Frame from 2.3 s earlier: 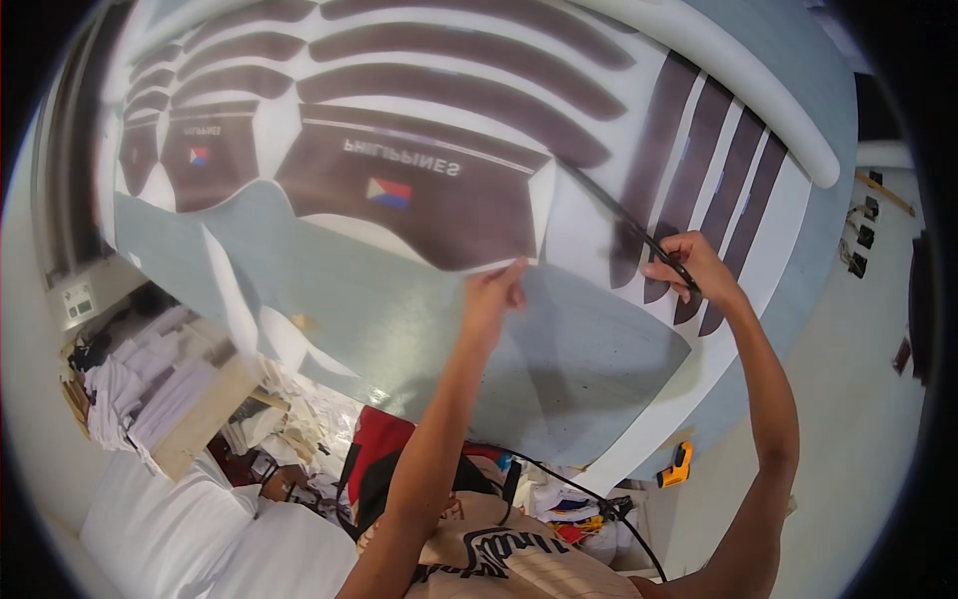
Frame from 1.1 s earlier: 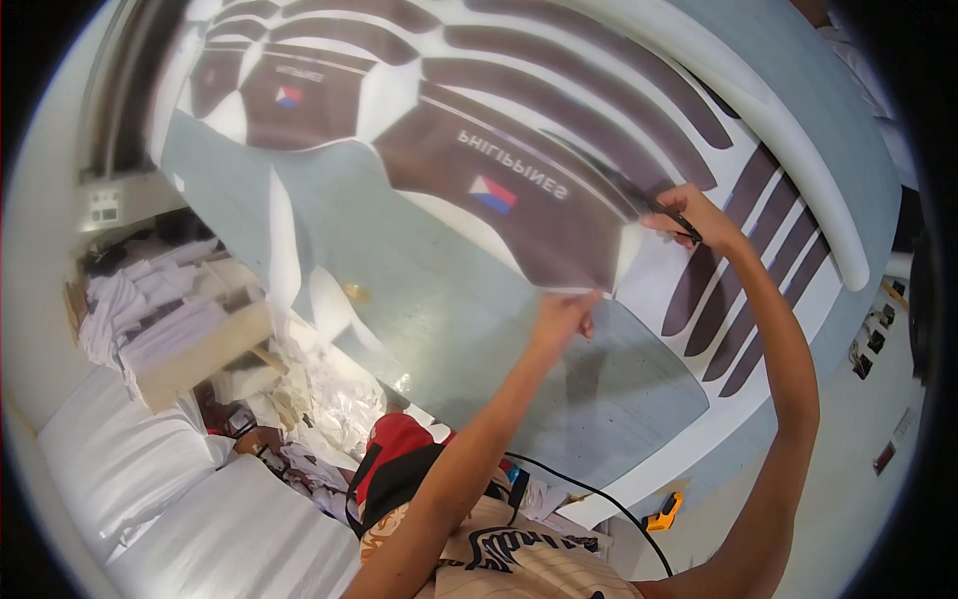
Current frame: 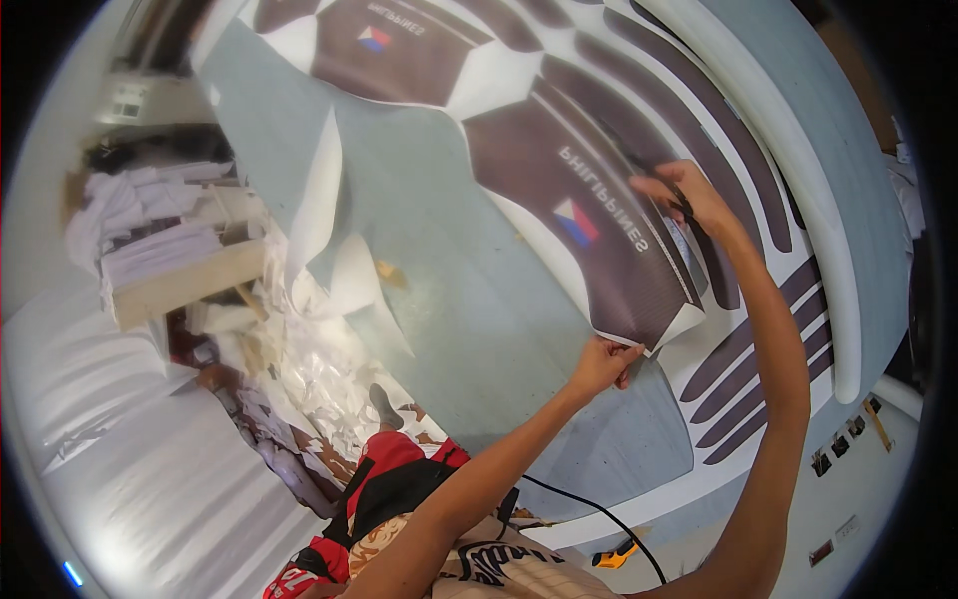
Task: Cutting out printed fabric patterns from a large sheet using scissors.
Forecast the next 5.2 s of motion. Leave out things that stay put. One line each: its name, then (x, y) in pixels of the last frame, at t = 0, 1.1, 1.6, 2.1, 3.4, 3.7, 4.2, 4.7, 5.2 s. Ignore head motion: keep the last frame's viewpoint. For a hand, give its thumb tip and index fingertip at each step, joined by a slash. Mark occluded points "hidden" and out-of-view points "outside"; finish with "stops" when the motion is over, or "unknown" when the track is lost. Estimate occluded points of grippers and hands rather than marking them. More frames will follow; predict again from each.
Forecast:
large black scissors: (647, 174) (685, 287) (339, 208) (367, 128) (415, 103) (418, 100) (317, 213) (417, 361) (470, 265)
large rolled printed sheet: (629, 105) (614, 86) (614, 86) (467, 0) outside outside outside stops
maroon Philippines flag panel: (581, 217) (571, 218) (579, 211) (548, 200) (545, 189) (542, 190) (476, 303) (462, 479) (462, 479)
left hand: (642, 347)/(638, 359) (544, 283)/(558, 298) (500, 207)/(496, 223) (493, 239)/(488, 261) (493, 242)/(491, 260) (495, 246)/(490, 262) (457, 343)/(445, 350) (436, 366)/(450, 338) (256, 253)/(245, 233)
right hand: (634, 183)/(662, 201) (657, 303)/(669, 326) (341, 213)/(330, 259) (348, 125)/(340, 158) (393, 102)/(382, 135) (396, 99)/(385, 133) (291, 219)/(287, 255) (379, 373)/(367, 382) (455, 269)/(446, 299)

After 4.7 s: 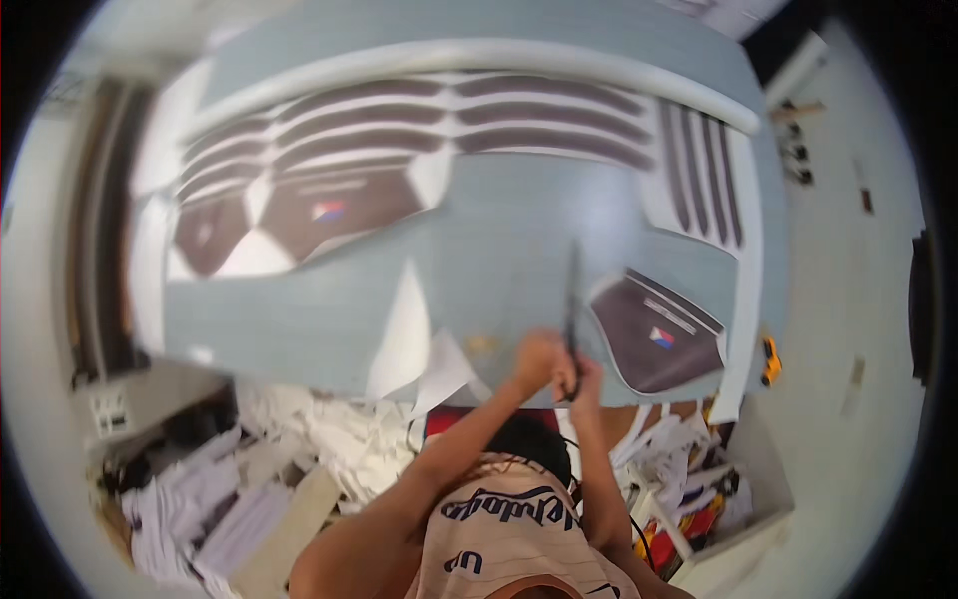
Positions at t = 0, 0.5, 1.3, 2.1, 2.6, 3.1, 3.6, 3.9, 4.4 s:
large black scissors: (572, 326) (544, 265) (493, 168) (442, 153) (375, 155) (321, 167) (296, 173) (340, 143) (285, 335)
large rolled printed sheet: (449, 127) (449, 127) (363, 118) (367, 120) (336, 123) (314, 130) (308, 131) (293, 133) (292, 153)
left hand: (569, 359)/(557, 340) (371, 427)/(347, 422) (441, 201)/(454, 209) (436, 202)/(449, 210) (433, 198)/(448, 206) (434, 201)/(449, 207) (431, 199)/(449, 207) (391, 232)/(420, 238) (227, 284)/(242, 290)
right hand: (561, 356)/(558, 374) (539, 273)/(547, 297) (511, 182)/(528, 181) (459, 160)/(480, 152) (387, 161)/(409, 150) (332, 172)/(349, 162) (304, 178)/(319, 172) (337, 155)/(354, 151) (286, 355)/(303, 367)

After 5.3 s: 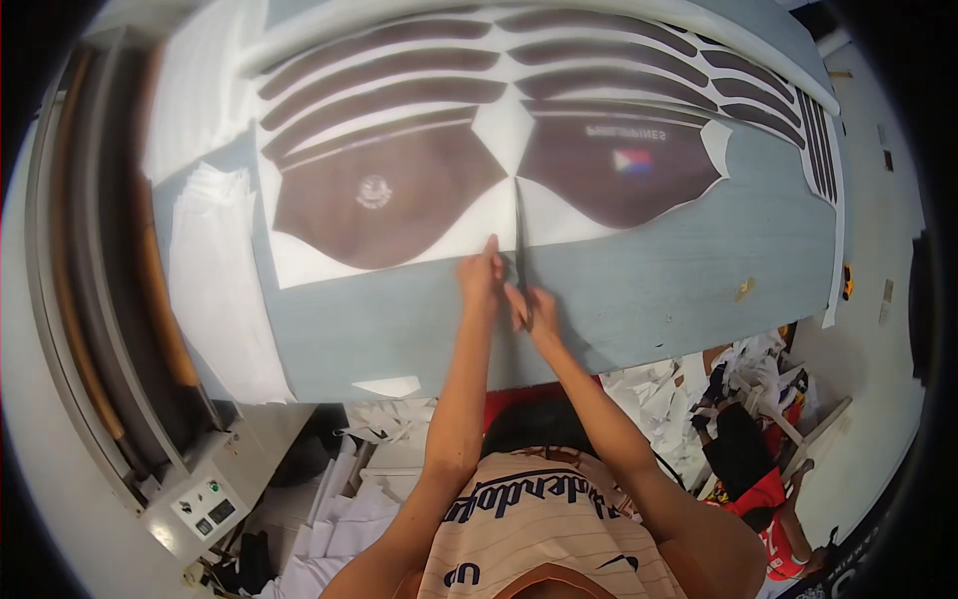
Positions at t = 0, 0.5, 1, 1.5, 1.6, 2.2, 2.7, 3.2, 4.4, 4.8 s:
large black scissors: (521, 262) (515, 205) (514, 188) (537, 215) (564, 212) (759, 228) (609, 124) (578, 96) (471, 97) (408, 107)
large rolled printed sheet: (569, 75) (580, 54) (580, 51) (583, 48) (577, 43) (570, 41) (552, 29) (524, 25) (482, 21) (438, 23)
maroon Philippines flag panel: (621, 165) (621, 165) (621, 165) (621, 165) (622, 161) (719, 250) (761, 281) stops
left hand: (494, 237)/(494, 259) (491, 239)/(490, 263) (491, 240)/(485, 261) (492, 240)/(488, 258) (486, 237)/(486, 263) (492, 237)/(500, 263) (500, 242)/(511, 263) (501, 243)/(512, 263) (502, 242)/(513, 258) (503, 239)/(514, 254)
right hand: (507, 288)/(516, 307) (496, 224)/(503, 249) (493, 197)/(513, 228) (525, 246)/(541, 271) (547, 245)/(565, 263) (742, 248)/(752, 258) (634, 139)/(652, 141) (603, 109)/(618, 103) (495, 104)/(519, 90) (424, 118)/(454, 104)

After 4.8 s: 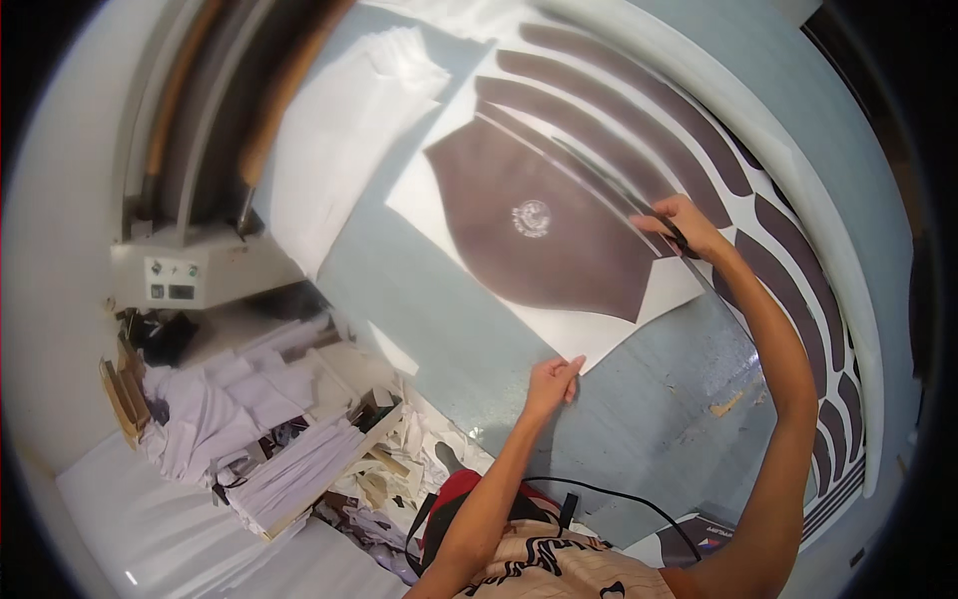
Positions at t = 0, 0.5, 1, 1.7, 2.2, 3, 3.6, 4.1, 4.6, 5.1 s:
large black scissors: (632, 198) (569, 151) (512, 118) (664, 507) outside (708, 575) (707, 577) (706, 591) outside (729, 580)
large rolled printed sheet: (733, 187) (716, 171) (720, 181) (820, 295) stops
maroon Philippines flag panel: (696, 541) (696, 541) (696, 541) (696, 541) (696, 541) (736, 557) (758, 559) hidden hidden hidden
maroon round emblem panel: (533, 220) (535, 220) (537, 221) (605, 347) (676, 526) (727, 533) (717, 540) (721, 557) (727, 566) (727, 566)
left hand: (582, 360)/(577, 377) (581, 360)/(576, 378) (582, 360)/(578, 379) (609, 461)/(585, 472) (648, 591)/(644, 587) (668, 570)/(700, 558) (670, 561)/(700, 548) (672, 573)/(700, 566) (652, 472)/(643, 445) (714, 443)/(707, 430)
right hand: (633, 223)/(664, 239) (573, 170)/(605, 186) (522, 145)/(560, 149) (628, 523)/(622, 536) outside (705, 567)/(693, 566) (697, 568)/(691, 574) (705, 581)/(700, 583) outside (725, 580)/(710, 582)

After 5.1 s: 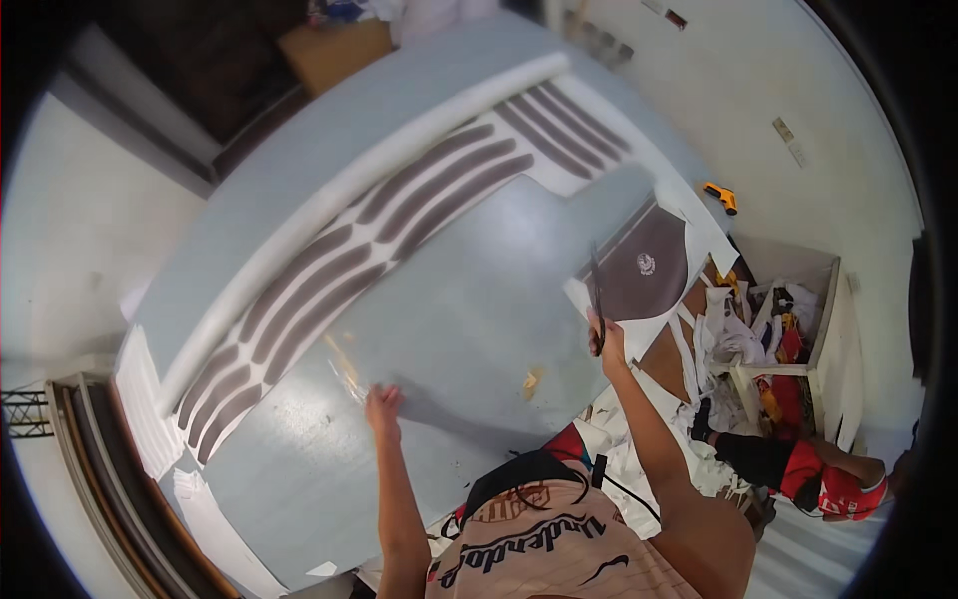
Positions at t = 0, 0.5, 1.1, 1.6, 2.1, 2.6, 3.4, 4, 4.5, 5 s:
large black scissors: (597, 299) (606, 241) (545, 217) (549, 180) (599, 207) (633, 196) (703, 260) (732, 267) (703, 325) (441, 261)
large rolled printed sheet: (374, 232) (374, 232) (384, 238) (339, 269) (401, 249) (421, 243) (476, 344) (485, 395) (491, 415) (439, 388)
left hand: (366, 388)/(375, 386) (512, 255)/(514, 263) (322, 331)/(330, 334) (268, 415)/(282, 413) (278, 421)/(279, 420) (282, 416)/(287, 418) (345, 512)/(347, 510) (362, 536)/(364, 536) (376, 532)/(382, 532) (398, 488)/(396, 489)
right hand: (592, 309)/(596, 331) (610, 255)/(619, 274) (526, 233)/(530, 235) (528, 191)/(531, 200) (572, 217)/(584, 231) (603, 209)/(612, 219) (675, 270)/(684, 273) (709, 294)/(718, 298) (674, 341)/(684, 345) (446, 289)/(463, 258)

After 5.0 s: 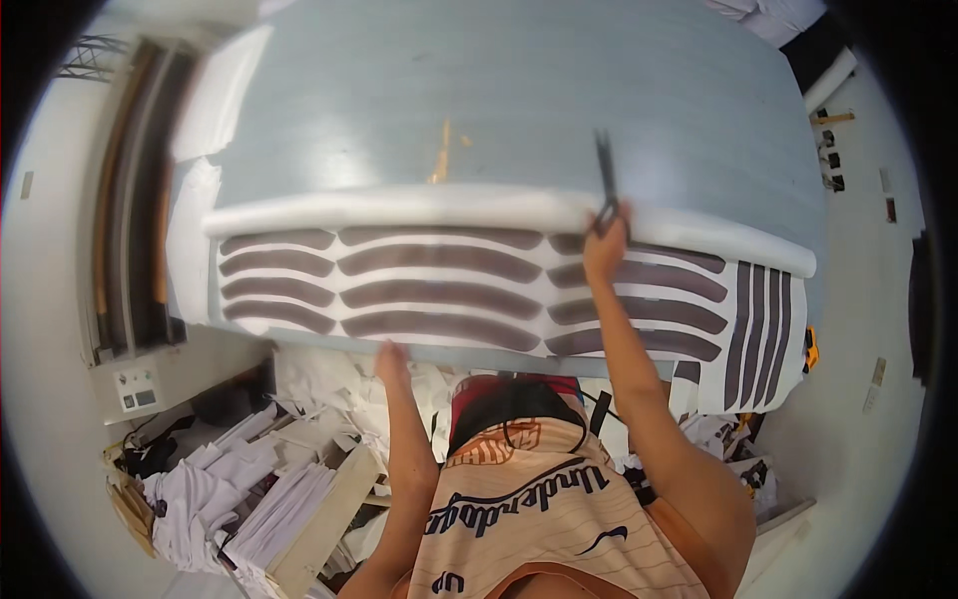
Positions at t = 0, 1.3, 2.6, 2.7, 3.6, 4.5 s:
large black scissors: (608, 187) (574, 446) (539, 421) (539, 418) (547, 380) (540, 335)
large rolled printed sheet: (509, 285) (513, 293) (523, 314) (523, 313) (520, 312) (509, 302)
left hand: (389, 339)/(386, 338) (515, 386)/(516, 391) (530, 390)/(525, 399) stops
right hand: (592, 212)/(626, 202) (566, 466)/(577, 473) (525, 443)/(530, 452) (525, 440)/(531, 448) (534, 401)/(541, 410) (528, 355)/(536, 372)

